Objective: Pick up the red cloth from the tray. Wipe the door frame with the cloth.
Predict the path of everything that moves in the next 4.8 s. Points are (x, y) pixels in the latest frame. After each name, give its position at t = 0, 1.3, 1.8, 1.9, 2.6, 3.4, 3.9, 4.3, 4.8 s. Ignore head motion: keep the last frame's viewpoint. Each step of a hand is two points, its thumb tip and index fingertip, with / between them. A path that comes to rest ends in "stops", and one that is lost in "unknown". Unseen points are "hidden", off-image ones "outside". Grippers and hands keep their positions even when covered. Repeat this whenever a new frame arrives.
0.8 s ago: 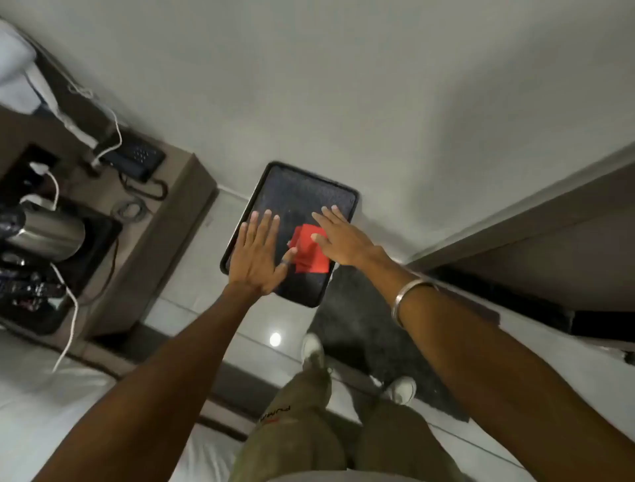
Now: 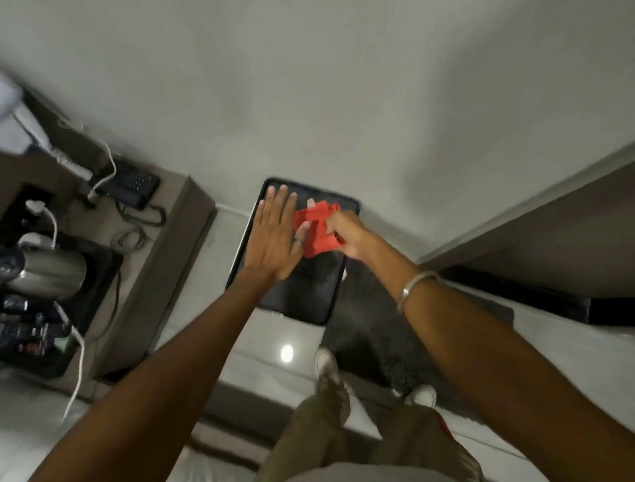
red cloth: (319, 229) hidden hidden outside hidden outside hidden hidden hidden

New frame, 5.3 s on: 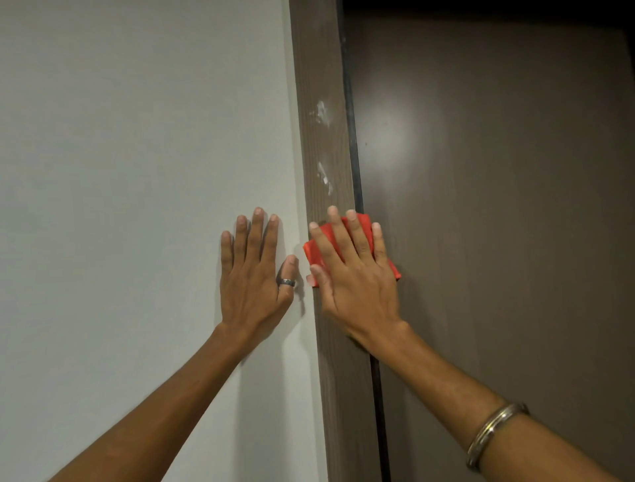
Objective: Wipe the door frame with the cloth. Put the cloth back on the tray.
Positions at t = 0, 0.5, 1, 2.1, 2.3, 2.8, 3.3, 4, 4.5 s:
red cloth: (347, 249) (335, 179) (332, 121) (324, 39) (328, 90) (340, 231) (361, 408) outside outside
left hand: (286, 257)/(265, 216) (280, 219)/(258, 176) (276, 166)/(253, 122) (277, 160)/(255, 117) (279, 198)/(256, 156) (291, 314)/(272, 271) (299, 409)/(281, 361) outside outside
right hand: (317, 255)/(326, 212) (305, 183)/(314, 140) (295, 119)/(300, 77) (292, 29)/outside (296, 85)/(311, 49) (310, 242)/(329, 204) (345, 434)/(346, 375) outside outside

